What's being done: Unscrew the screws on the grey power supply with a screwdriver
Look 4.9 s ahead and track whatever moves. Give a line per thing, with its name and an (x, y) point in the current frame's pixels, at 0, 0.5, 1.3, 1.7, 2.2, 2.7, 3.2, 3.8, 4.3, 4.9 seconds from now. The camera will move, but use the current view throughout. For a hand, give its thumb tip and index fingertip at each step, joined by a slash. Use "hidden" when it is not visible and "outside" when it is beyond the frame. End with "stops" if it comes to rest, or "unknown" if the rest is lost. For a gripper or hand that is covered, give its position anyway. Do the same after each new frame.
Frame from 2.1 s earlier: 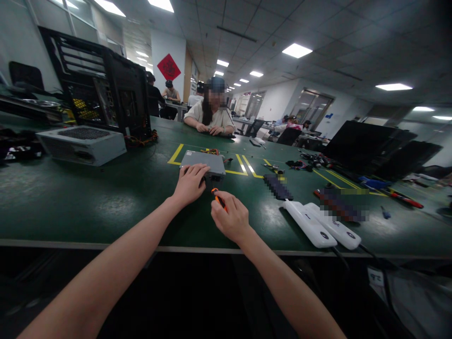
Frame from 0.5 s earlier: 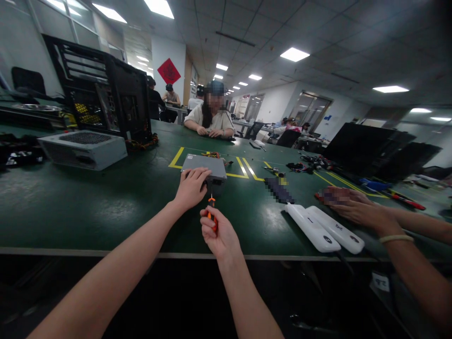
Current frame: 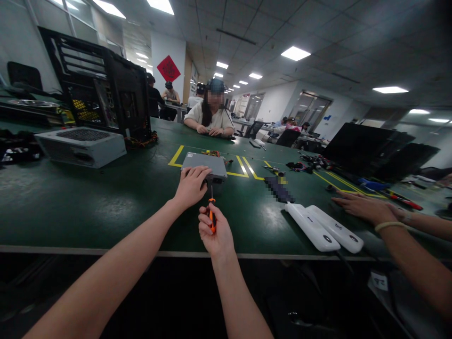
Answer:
orange and black screwdriver: (213, 208) (211, 206) (211, 206) (209, 207) (230, 212) (230, 213) (225, 214) (207, 219) (207, 220) (215, 214)
left hand: (204, 182)/(213, 171) (204, 183)/(213, 172) (204, 183)/(213, 171) (204, 182)/(213, 171) (192, 186)/(192, 186) (194, 202)/(193, 201) (202, 193)/(201, 193) (198, 181)/(198, 173) (197, 181)/(198, 173) (197, 185)/(198, 182)
right hand: (211, 203)/(209, 206) (210, 203)/(209, 205) (213, 200)/(203, 199) (211, 204)/(202, 203) (231, 209)/(226, 211) (230, 209)/(225, 212) (225, 211)/(218, 215) (209, 218)/(197, 223) (208, 218)/(195, 222) (215, 210)/(208, 213)

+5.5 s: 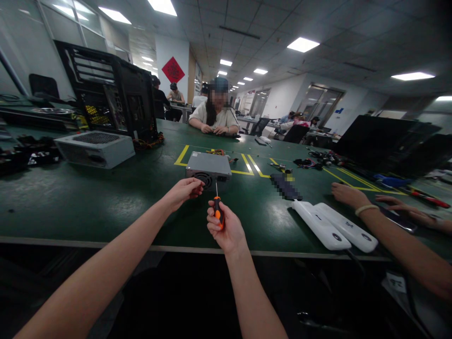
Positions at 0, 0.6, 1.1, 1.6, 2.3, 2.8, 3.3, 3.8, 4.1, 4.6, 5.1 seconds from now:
orange and black screwdriver: (218, 205) (218, 205) (223, 192) (219, 197) (222, 196) stops
left hand: (203, 183)/(204, 186) (224, 193)/(219, 198) (210, 164)/(211, 167) (210, 177)/(212, 167) (208, 177)/(214, 168) (208, 176)/(215, 168) (207, 177)/(215, 168) (209, 178)/(215, 168) stops
right hand: (218, 202)/(212, 203) (220, 201)/(221, 196) (214, 206)/(215, 201) (212, 216)/(214, 205) (219, 211)/(216, 203) (217, 208)/(212, 201) (219, 206)/(217, 201) stops

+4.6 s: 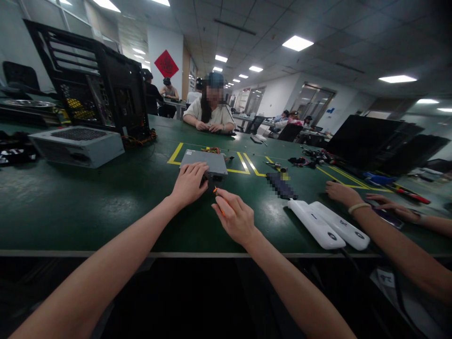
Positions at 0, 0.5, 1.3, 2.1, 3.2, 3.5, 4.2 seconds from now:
right hand: (217, 207)/(213, 201) (218, 207)/(213, 203) (217, 207)/(219, 204) (211, 211)/(206, 206) (209, 208)/(205, 194) (203, 206)/(211, 201) (205, 210)/(204, 199)

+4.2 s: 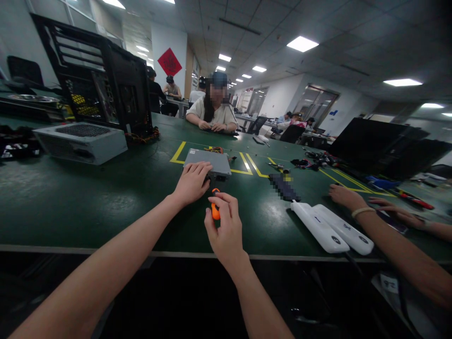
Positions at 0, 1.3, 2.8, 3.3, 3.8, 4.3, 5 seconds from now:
right hand: (210, 211)/(209, 199) (207, 225)/(209, 208) (215, 223)/(219, 215) (218, 223)/(216, 215) (211, 232)/(211, 217) (211, 228)/(216, 216) (208, 232)/(204, 212)

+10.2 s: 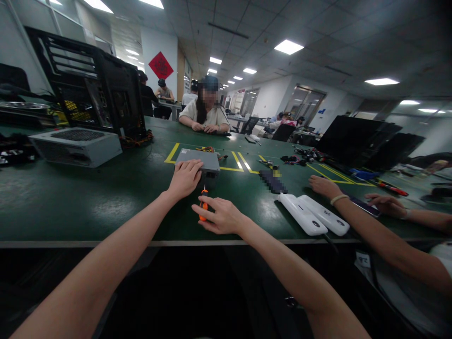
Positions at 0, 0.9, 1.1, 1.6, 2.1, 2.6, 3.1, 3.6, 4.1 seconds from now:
right hand: (200, 223)/(195, 208) (201, 222)/(196, 208) (201, 221)/(202, 208) (203, 217)/(204, 205) (203, 218)/(203, 203) (203, 218)/(201, 203) (205, 217)/(200, 204) (204, 217)/(198, 205) (203, 219)/(199, 208)

